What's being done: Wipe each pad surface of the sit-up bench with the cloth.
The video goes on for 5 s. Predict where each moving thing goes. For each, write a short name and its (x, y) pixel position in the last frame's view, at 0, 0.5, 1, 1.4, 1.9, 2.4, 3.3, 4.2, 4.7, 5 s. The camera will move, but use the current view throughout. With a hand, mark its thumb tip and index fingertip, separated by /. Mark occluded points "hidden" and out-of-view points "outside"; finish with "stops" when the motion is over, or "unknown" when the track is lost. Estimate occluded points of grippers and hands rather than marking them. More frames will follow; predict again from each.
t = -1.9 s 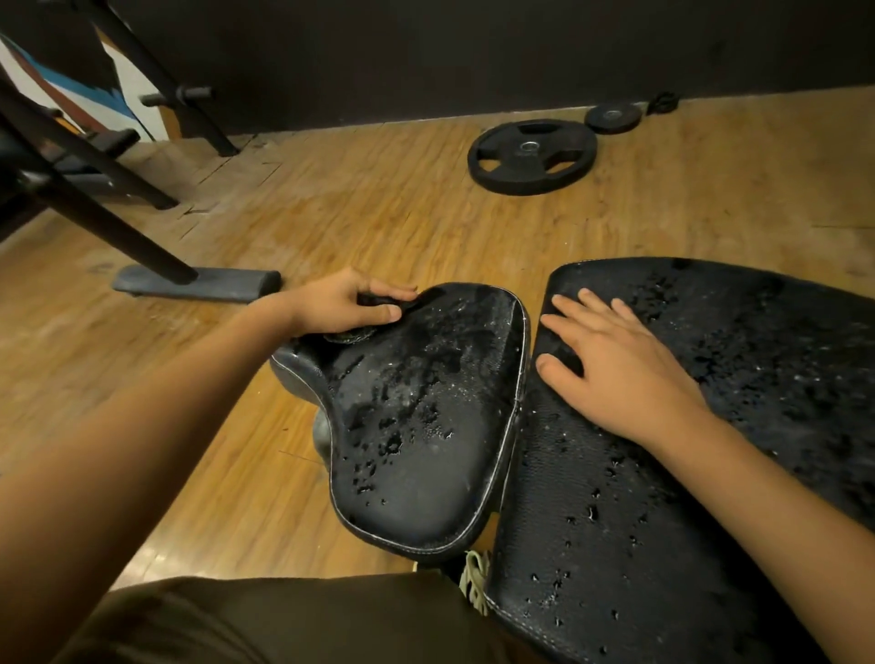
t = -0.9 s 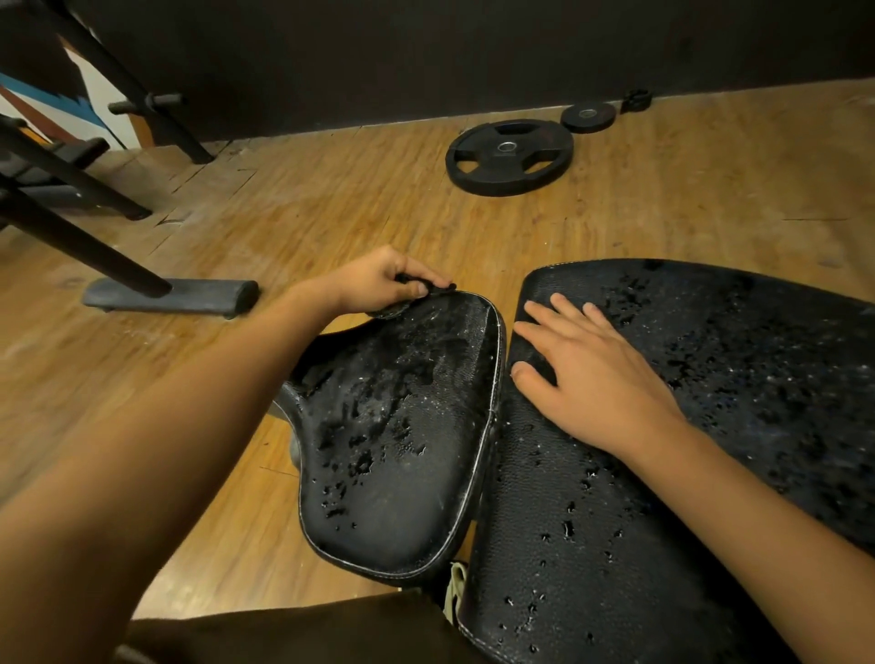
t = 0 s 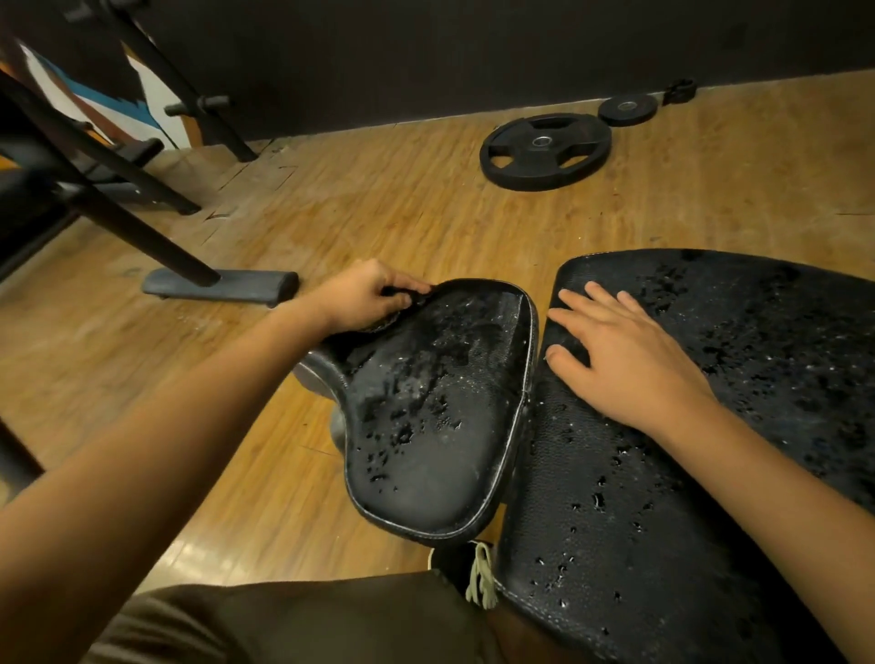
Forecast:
small dark gray cloth: (388, 315) (352, 320) hidden hidden hidden (482, 397) hidden hidden hidden hidden
left hand: (403, 301)/(420, 294) (345, 336)/(356, 310) (347, 376)/(327, 333) (368, 413)/(346, 379) (437, 583)/(458, 498) (515, 443)/(526, 399) (526, 360)/(539, 333) (476, 514)/(489, 454) (389, 451)/(393, 407) (421, 487)/(418, 444)

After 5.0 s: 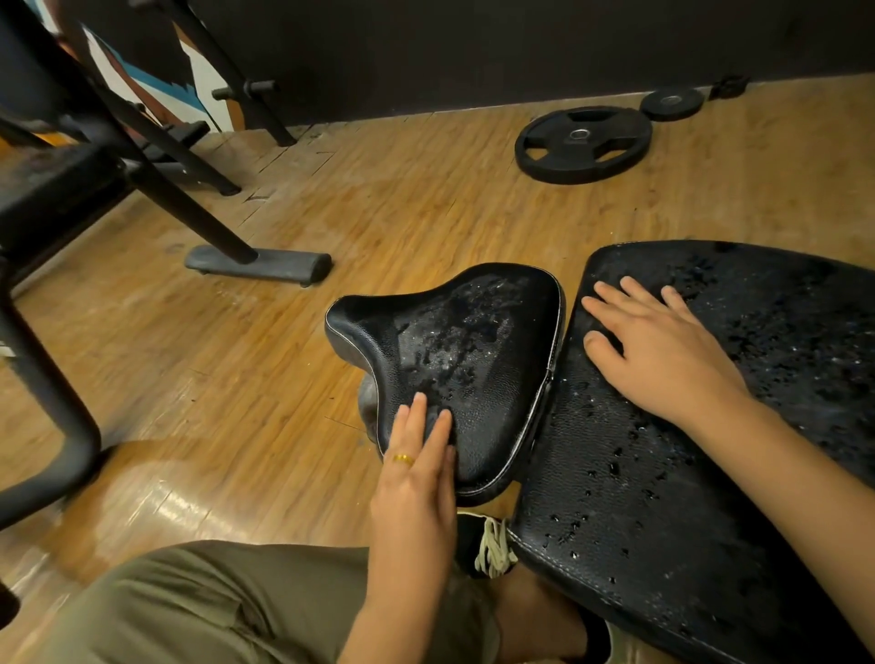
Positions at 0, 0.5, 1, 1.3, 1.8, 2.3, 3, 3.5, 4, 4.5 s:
left hand: (448, 448)/(446, 409) (406, 377)/(401, 345) (396, 311)/(403, 288) (395, 336)/(408, 307) (415, 362)/(418, 327) (423, 306)/(437, 289) (436, 313)/(450, 290) (459, 288)/(474, 271) (452, 303)/(474, 285) (463, 286)/(486, 274)

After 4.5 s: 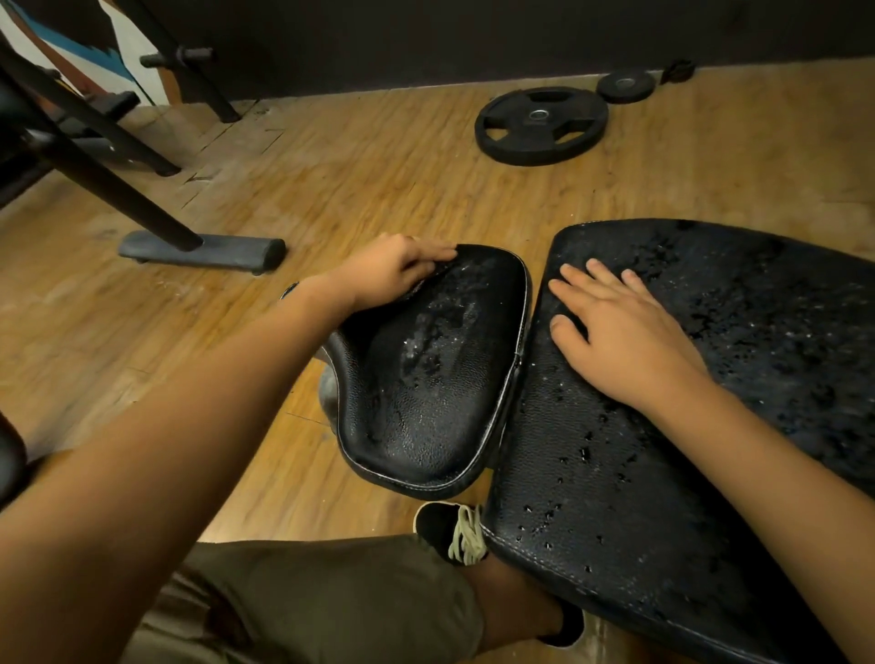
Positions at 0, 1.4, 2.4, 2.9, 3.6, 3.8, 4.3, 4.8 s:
small dark gray cloth: hidden (456, 276) (399, 304) (454, 299) hidden hidden hidden (400, 296)
left hand: (426, 270)/(449, 257) (491, 267)/(509, 259) (435, 295)/(453, 282) (497, 285)/(519, 273) (404, 359)/(415, 317) (409, 331)/(422, 296) (408, 409)/(423, 369) (435, 326)/(450, 299)

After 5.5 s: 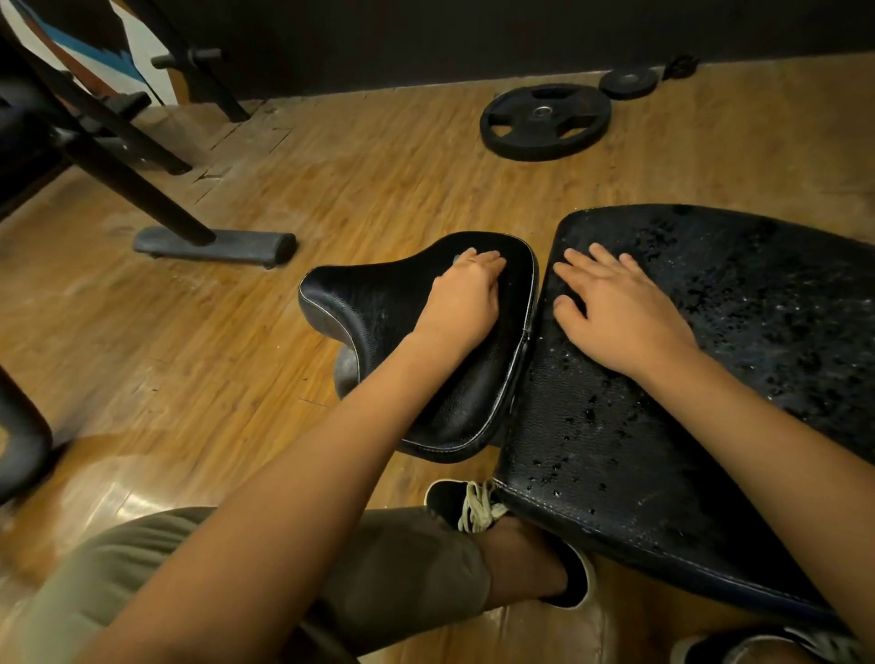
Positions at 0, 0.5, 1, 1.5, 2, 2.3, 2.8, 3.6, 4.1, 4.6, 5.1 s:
small dark gray cloth: (459, 281) (490, 284) (410, 318) (303, 262) (317, 299) (311, 302) (357, 360) (322, 331) (365, 425) (401, 444) (435, 381)
left hand: (489, 283)/(503, 260) (524, 309)/(537, 287) (439, 340)/(449, 307) (298, 265)/(315, 263) (299, 276)/(307, 270) (298, 280)/(309, 276) (352, 354)/(360, 347) (301, 318)/(309, 309) (352, 404)/(355, 387) (412, 441)/(361, 430) (440, 382)/(413, 333)
right hand: (560, 292)/(561, 258) (560, 293)/(558, 258) (514, 301)/(496, 275) (435, 319)/(430, 282) (437, 319)/(432, 282) (437, 319)/(432, 282) (435, 320)/(431, 285) (435, 318)/(431, 283) (436, 319)/(430, 284) (435, 319)/(432, 284) (501, 310)/(493, 273)

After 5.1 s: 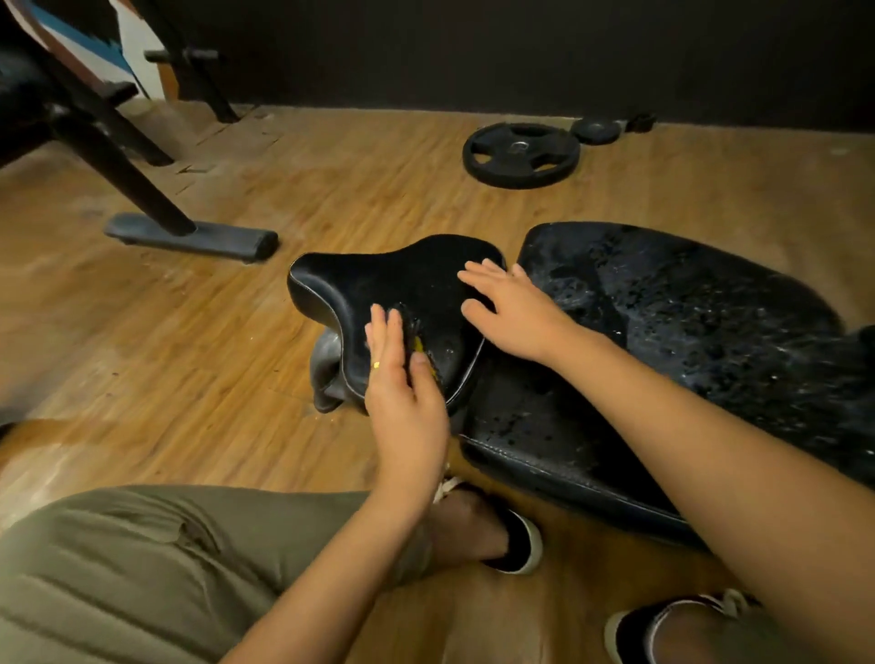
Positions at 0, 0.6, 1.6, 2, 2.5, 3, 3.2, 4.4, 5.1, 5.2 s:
small dark gray cloth: (414, 345) (572, 209) (581, 221) (562, 228) (636, 241) (643, 242) (789, 280) (813, 298) (815, 362) (816, 347)
left hand: (419, 346)/(398, 302) (564, 222)/(581, 188) (509, 248)/(505, 241) (510, 250)/(504, 248) (512, 249)/(506, 246) (512, 250)/(506, 250) (511, 250)/(506, 251) (501, 262)/(498, 240) stops
right hand: (474, 295)/(469, 265) (652, 248)/(648, 224) (576, 214)/(590, 216) (570, 226)/(570, 216) (639, 242)/(625, 227) (651, 245)/(637, 231) (785, 283)/(772, 266) (814, 319)/(823, 281) (835, 387)/(819, 340) (833, 375)/(816, 330)

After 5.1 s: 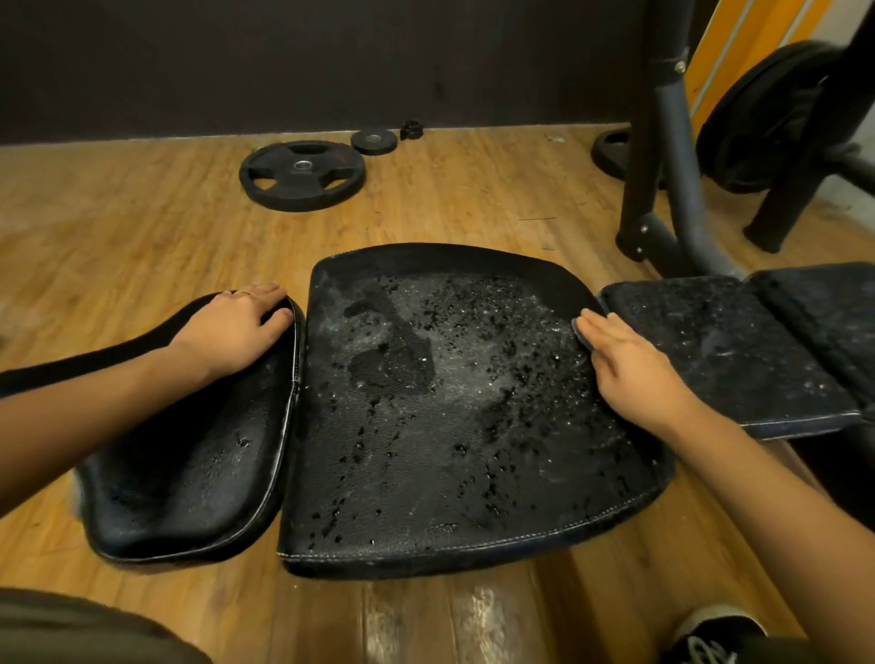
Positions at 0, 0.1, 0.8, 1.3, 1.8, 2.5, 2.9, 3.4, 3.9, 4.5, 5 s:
small dark gray cloth: (580, 331) (577, 318) (596, 345) (617, 389) (548, 432) (414, 516) (400, 519) (381, 522) (635, 426) (587, 363) (573, 323)
left hand: (288, 312)/(282, 289) (288, 312)/(281, 289) (284, 316)/(282, 298) (273, 361)/(282, 318) (266, 372)/(281, 327) (268, 367)/(282, 327) (269, 368)/(282, 329) (270, 367)/(283, 329) stops
right hand: (597, 349)/(577, 312) (593, 339)/(573, 304) (620, 371)/(606, 354) (635, 416)/(615, 373) (578, 546)/(531, 459) (470, 555)/(409, 486) (442, 564)/(360, 517) (415, 541)/(355, 498) (635, 438)/(635, 404) (601, 376)/(582, 347) (587, 333)/(571, 322)

